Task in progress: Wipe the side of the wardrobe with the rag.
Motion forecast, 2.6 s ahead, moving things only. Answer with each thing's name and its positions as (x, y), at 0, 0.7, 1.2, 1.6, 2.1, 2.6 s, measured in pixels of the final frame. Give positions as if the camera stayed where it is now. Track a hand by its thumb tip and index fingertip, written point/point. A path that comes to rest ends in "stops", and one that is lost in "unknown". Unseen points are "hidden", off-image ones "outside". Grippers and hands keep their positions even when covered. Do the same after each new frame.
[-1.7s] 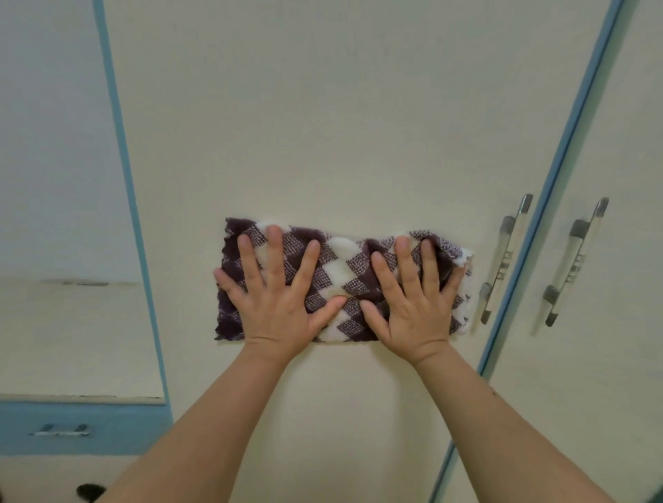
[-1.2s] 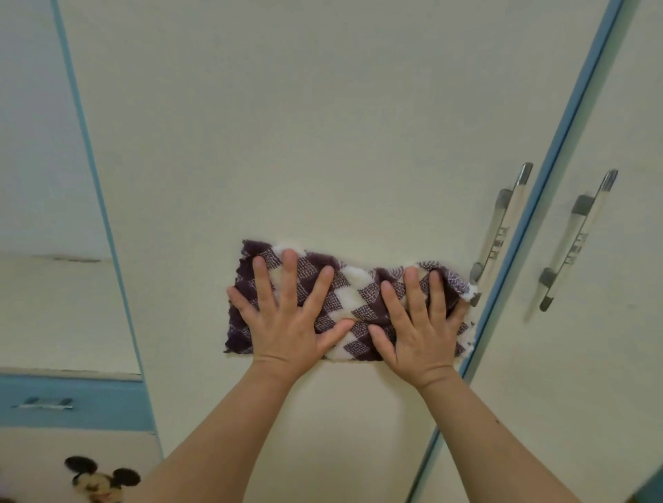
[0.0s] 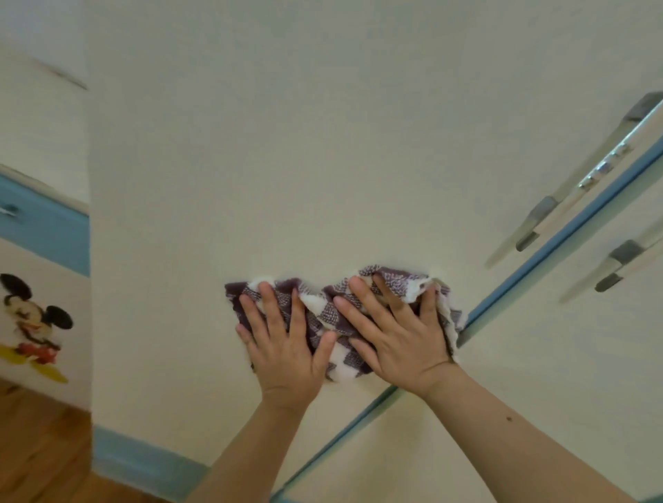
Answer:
purple and white checkered rag: (340, 324) (183, 261) (143, 250) (214, 307) (323, 369) (358, 389)
left hand: (328, 324)/(289, 280) (147, 267)/(109, 270) (128, 272)/(86, 276) (187, 328)/(156, 335) (294, 394)/(259, 395) (333, 411)/(302, 413)
right hand: (348, 330)/(338, 289) (177, 267)/(155, 226) (115, 251)/(107, 211) (201, 318)/(183, 282) (323, 371)/(298, 345) (357, 389)/(328, 367)

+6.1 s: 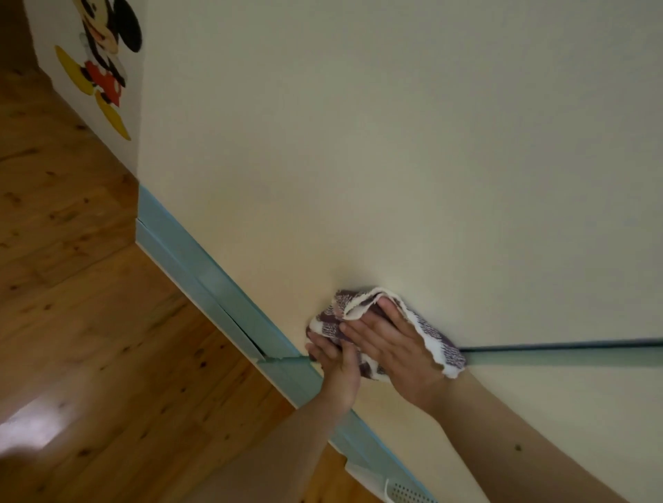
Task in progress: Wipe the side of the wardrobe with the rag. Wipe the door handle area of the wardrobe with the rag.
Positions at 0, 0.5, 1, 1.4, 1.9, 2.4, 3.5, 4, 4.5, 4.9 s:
purple and white checkered rag: hidden (509, 325) outside outside hidden hidden hidden hidden hidden hidden

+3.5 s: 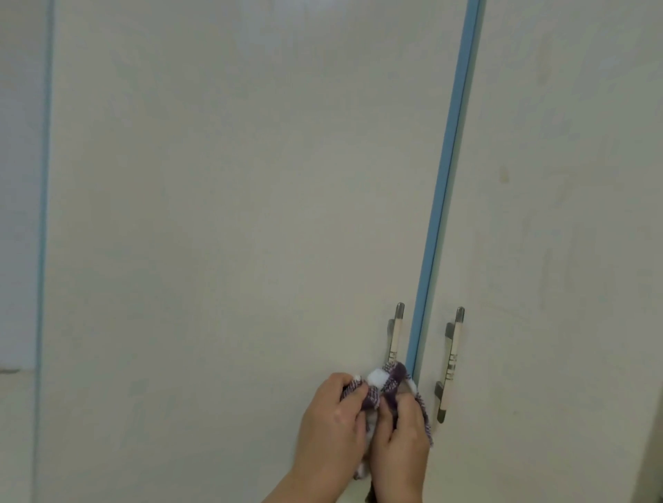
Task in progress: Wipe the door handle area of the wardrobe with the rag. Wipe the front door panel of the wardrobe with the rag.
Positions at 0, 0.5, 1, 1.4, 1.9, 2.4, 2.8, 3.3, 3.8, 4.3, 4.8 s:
purple and white checkered rag: (379, 404) (389, 368) (379, 374) (371, 425) (395, 350) (383, 414) (407, 388) (501, 336) (583, 203) (530, 121) (535, 153)
left hand: (360, 406)/(370, 390) (375, 355)/(378, 341) (364, 362)/(371, 350) (365, 400)/(364, 392) (385, 332)/(388, 331) (371, 379)/(372, 367) (394, 358)/(394, 353) (489, 314)/(485, 280) (569, 180)/(517, 144) (528, 159)/(541, 95) (524, 138)/(532, 122)
right hand: (379, 401)/(387, 379) (410, 342)/(414, 330) (388, 361)/(393, 354) (379, 404)/(380, 386) (414, 318)/(413, 305) (403, 387)/(387, 385) (429, 349)/(424, 348) (506, 302)/(502, 315) (593, 213)/(616, 181) (561, 102)/(572, 69) (549, 110)/(578, 76)

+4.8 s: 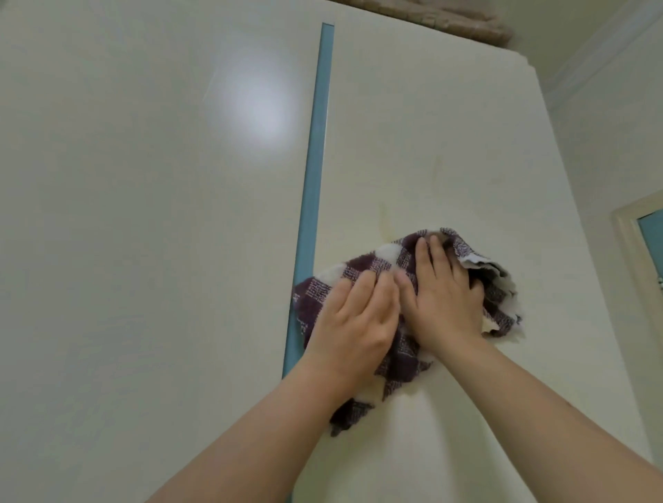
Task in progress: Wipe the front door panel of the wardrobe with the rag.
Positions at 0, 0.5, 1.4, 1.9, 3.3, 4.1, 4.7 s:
purple and white checkered rag: (399, 309) (404, 293) (403, 175) (395, 133) (435, 138) (478, 147) (419, 131)
left hand: (374, 297)/(383, 280) (409, 280)/(377, 239) (401, 164)/(399, 127) (399, 122)/(372, 101) (448, 131)/(419, 97) (495, 141)/(466, 106) (427, 128)/(401, 89)
right hand: (400, 266)/(423, 234) (400, 267)/(409, 226) (413, 157)/(423, 133) (411, 116)/(423, 96) (446, 125)/(461, 104) (490, 139)/(511, 119) (432, 120)/(456, 101)

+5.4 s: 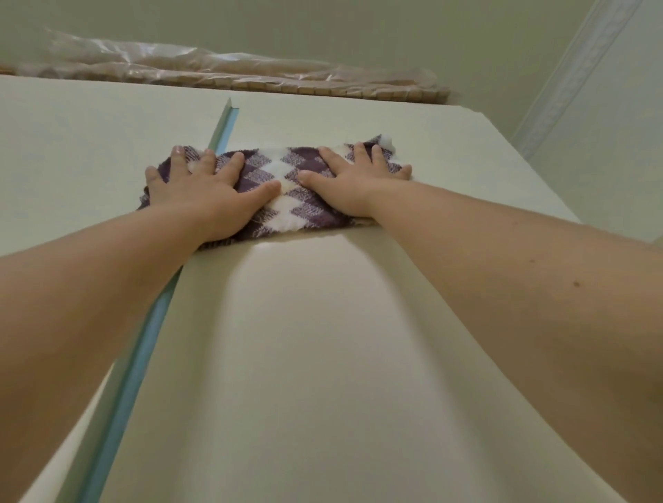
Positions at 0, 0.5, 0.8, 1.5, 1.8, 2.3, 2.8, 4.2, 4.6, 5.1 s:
purple and white checkered rag: (283, 191) (373, 184) (456, 188) (437, 185) (350, 182) (341, 228) (344, 284) (357, 275) (380, 231) (442, 223)
left hand: (280, 183)/(241, 149) (373, 177)/(338, 142) (461, 179)/(426, 144) (435, 174)/(402, 141) (343, 174)/(312, 140) (330, 224)/(296, 175) (329, 279)/(287, 214) (356, 269)/(309, 207) (384, 227)/(339, 181) (454, 219)/(402, 176)
right hand: (297, 172)/(323, 146) (403, 173)/(413, 149) (491, 179)/(498, 159) (473, 173)/(481, 153) (380, 167)/(393, 145) (374, 215)/(390, 182) (385, 270)/(399, 224) (406, 261)/(413, 216) (425, 220)/(428, 184) (488, 211)/(486, 179)

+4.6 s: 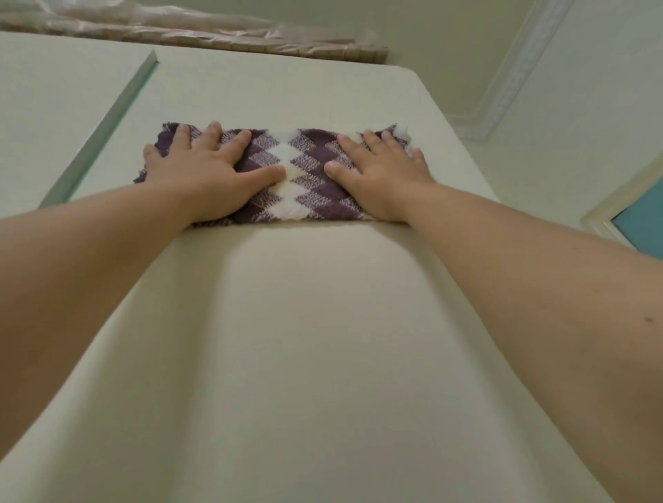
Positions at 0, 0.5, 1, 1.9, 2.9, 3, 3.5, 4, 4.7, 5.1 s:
purple and white checkered rag: (290, 176) (352, 170) (398, 202) (386, 399) (111, 446) (111, 455) outside outside outside outside
left hand: (283, 168)/(249, 128) (354, 161)/(314, 124) (397, 193)/(355, 147) (386, 395)/(324, 276) (52, 448)/(44, 304) (53, 460)/(44, 318) outside/(40, 501) outside outside/(125, 436) outside
right hand: (329, 163)/(339, 131) (392, 156)/(398, 128) (438, 190)/(445, 157) (474, 403)/(489, 311) (193, 421)/(265, 304) (194, 426)/(262, 306) outside/(297, 430) outside outside/(362, 391) outside/(392, 480)

